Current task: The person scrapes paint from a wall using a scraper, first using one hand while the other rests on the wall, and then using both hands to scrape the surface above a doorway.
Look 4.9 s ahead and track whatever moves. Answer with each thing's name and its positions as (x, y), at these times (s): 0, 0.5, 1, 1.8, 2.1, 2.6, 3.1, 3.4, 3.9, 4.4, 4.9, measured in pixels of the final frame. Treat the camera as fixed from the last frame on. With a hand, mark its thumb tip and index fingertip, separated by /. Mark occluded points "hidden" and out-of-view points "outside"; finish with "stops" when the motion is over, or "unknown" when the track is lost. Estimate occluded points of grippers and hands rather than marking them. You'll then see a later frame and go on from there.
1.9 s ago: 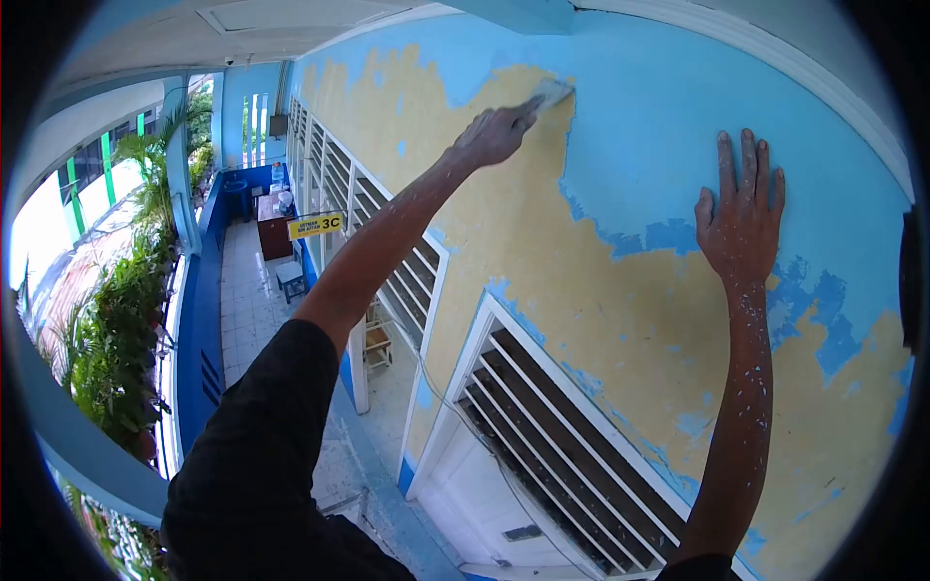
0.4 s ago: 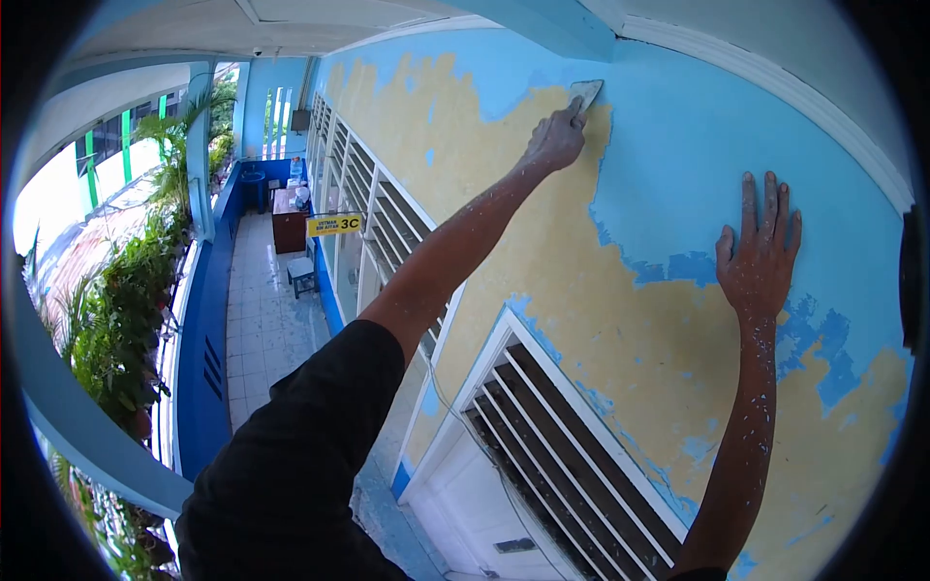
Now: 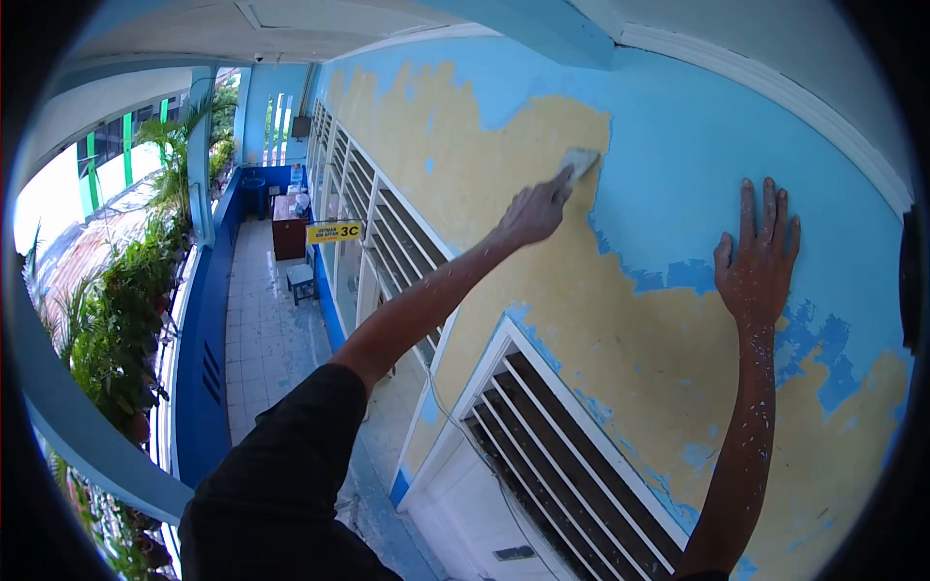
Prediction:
metal paint scraper: (571, 171) (513, 116) (520, 106) (529, 95) (539, 100) (513, 106) (552, 253) (569, 258) (576, 266) (578, 246) (567, 250)
left hand: (566, 192)/(565, 170) (516, 117)/(512, 132) (519, 110)/(516, 122) (530, 102)/(525, 110) (535, 109)/(535, 114) (512, 110)/(511, 124) (541, 269)/(551, 239) (559, 280)/(568, 249) (568, 289)/(574, 258) (569, 272)/(572, 243) (559, 271)/(563, 245)

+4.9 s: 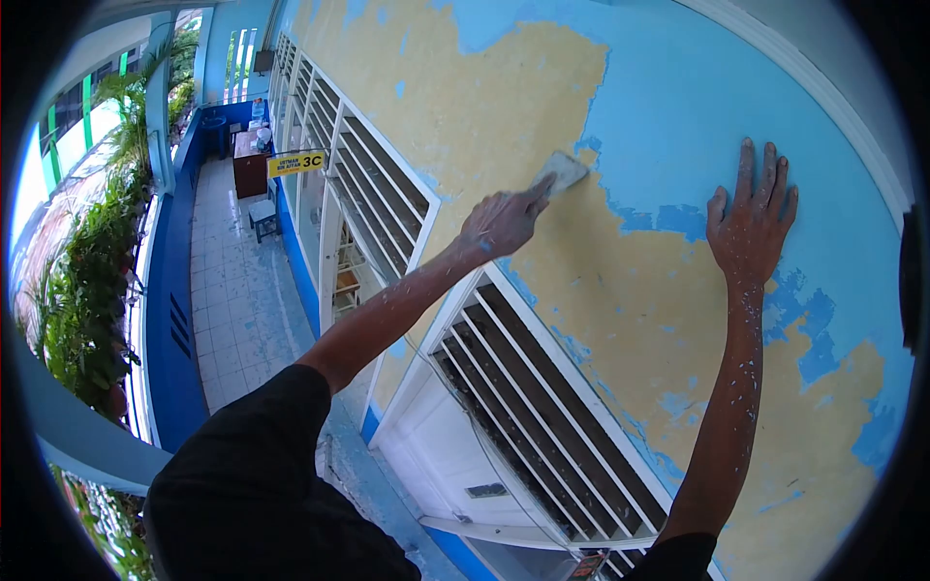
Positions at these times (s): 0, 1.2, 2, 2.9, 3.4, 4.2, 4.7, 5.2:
metal paint scraper: (552, 180) (564, 135) (573, 105) (574, 104) (572, 106) (574, 83) (590, 76) (572, 185)
left hand: (542, 202)/(547, 174) (554, 156)/(558, 134) (564, 127)/(565, 106) (556, 130)/(567, 104) (560, 126)/(570, 101) (567, 101)/(573, 78) (584, 96)/(585, 79) (555, 215)/(569, 179)

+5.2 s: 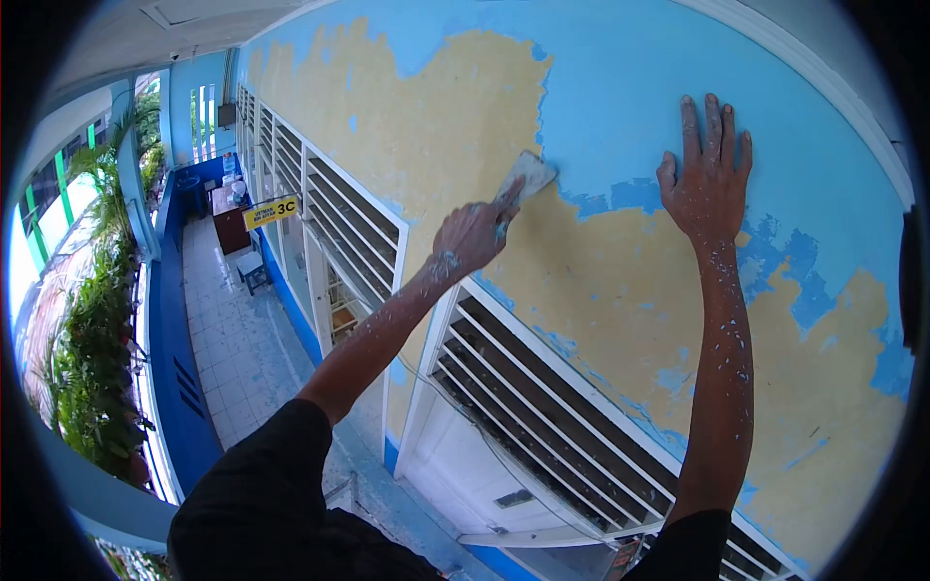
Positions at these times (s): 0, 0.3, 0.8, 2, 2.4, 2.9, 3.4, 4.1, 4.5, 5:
metal paint scraper: (520, 184) (524, 201) (540, 216) (556, 259) (542, 231) (547, 193) (546, 230) (552, 220) (565, 203) (571, 241)
left hand: (509, 217)/(516, 179) (512, 234)/(519, 200) (530, 249)/(536, 209) (542, 296)/(548, 262) (536, 259)/(539, 226) (543, 226)/(543, 188) (544, 254)/(545, 222) (546, 251)/(549, 219) (559, 236)/(559, 201) (564, 275)/(569, 237)

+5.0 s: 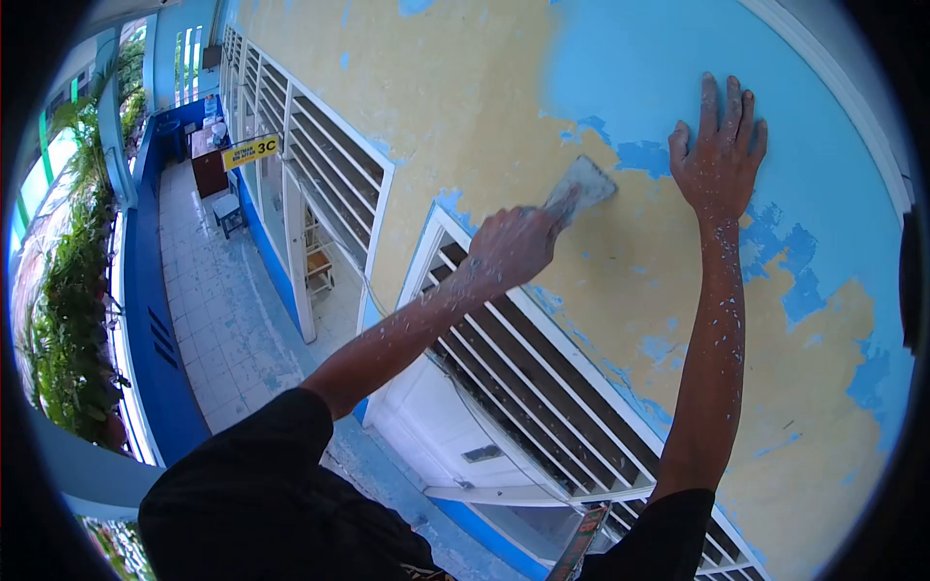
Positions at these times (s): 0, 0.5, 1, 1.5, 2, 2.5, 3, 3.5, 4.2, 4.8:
metal paint scraper: (573, 195) (601, 183) (609, 186) (548, 179) (544, 134) (517, 149) (527, 112) (514, 123) (509, 111) (301, 355)
left hand: (562, 228)/(570, 191) (583, 222)/(596, 179) (591, 229)/(603, 184) (543, 206)/(548, 172) (535, 168)/(540, 135) (510, 172)/(513, 150) (516, 136)/(519, 113) (502, 147)/(512, 120) (502, 126)/(512, 105) (313, 347)/(313, 347)
right hand: (691, 123)/(710, 78) (691, 122)/(709, 76) (690, 124)/(708, 79) (692, 124)/(709, 81) (692, 122)/(709, 76) (693, 124)/(710, 78) (692, 122)/(709, 75) (695, 124)/(712, 78) (692, 124)/(712, 75) (681, 140)/(712, 87)

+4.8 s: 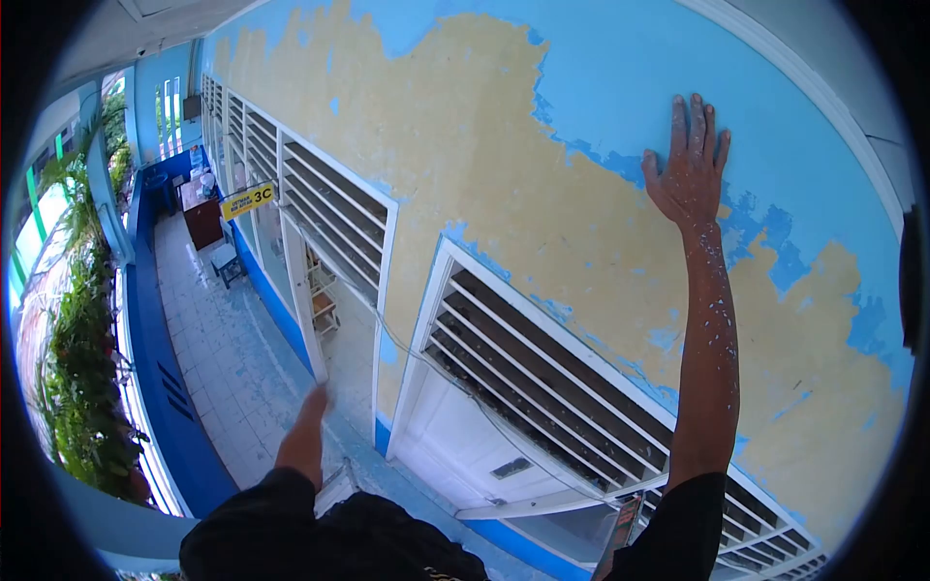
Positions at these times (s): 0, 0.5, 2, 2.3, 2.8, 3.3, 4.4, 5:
metal paint scraper: (327, 394) (335, 466) (635, 229) (627, 230) (635, 223) (636, 219) (620, 194) (612, 193)
left hand: (337, 385)/(338, 385) (319, 454)/(332, 455) (634, 223)/(625, 236) (628, 221)/(619, 236) (639, 211)/(629, 224) (636, 212)/(627, 226) (617, 183)/(616, 198) (611, 188)/(609, 200)
right hand: (658, 152)/(680, 101) (451, 319)/(473, 290) (625, 279)/(628, 254) (614, 273)/(614, 251) (620, 266)/(620, 244) (625, 261)/(614, 247) (617, 241)/(613, 222) (610, 240)/(606, 222)

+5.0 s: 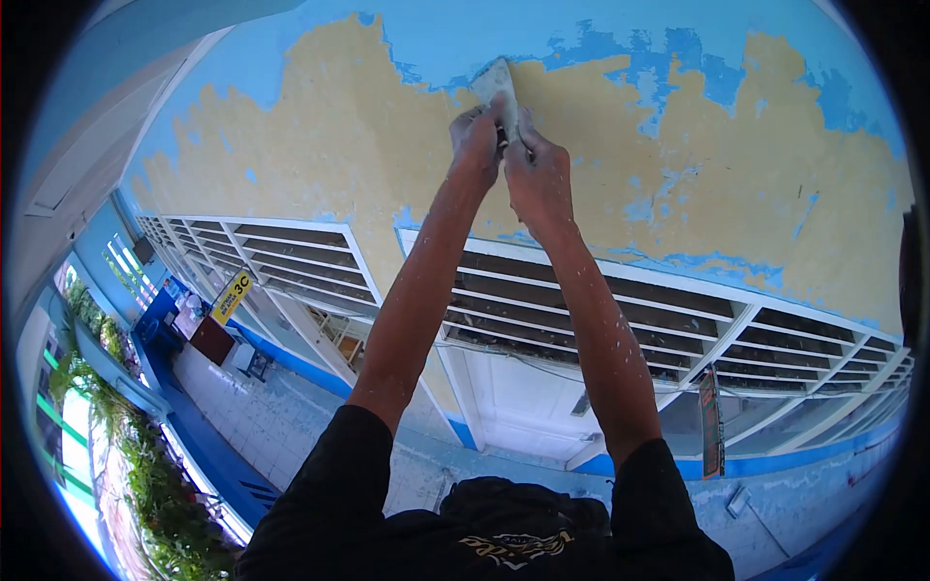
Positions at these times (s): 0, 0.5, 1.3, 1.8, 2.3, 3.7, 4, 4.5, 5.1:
metal paint scraper: (503, 105) (497, 113) (489, 117) (484, 114) (468, 102) (469, 119) (461, 118) (427, 112) (418, 114)
left hand: (502, 101)/(510, 113) (493, 102)/(501, 116) (487, 106)/(497, 121) (481, 101)/(491, 117) (464, 90)/(477, 102) (432, 164)/(408, 162) (452, 127)/(397, 118) (456, 135)/(402, 121) (449, 133)/(401, 125)
right hand: (518, 147)/(511, 134) (506, 148)/(500, 140) (495, 151)/(489, 141) (489, 147)/(482, 135) (479, 139)/(478, 122) (493, 172)/(488, 130) (496, 171)/(474, 128) (459, 161)/(439, 123) (439, 163)/(445, 160)

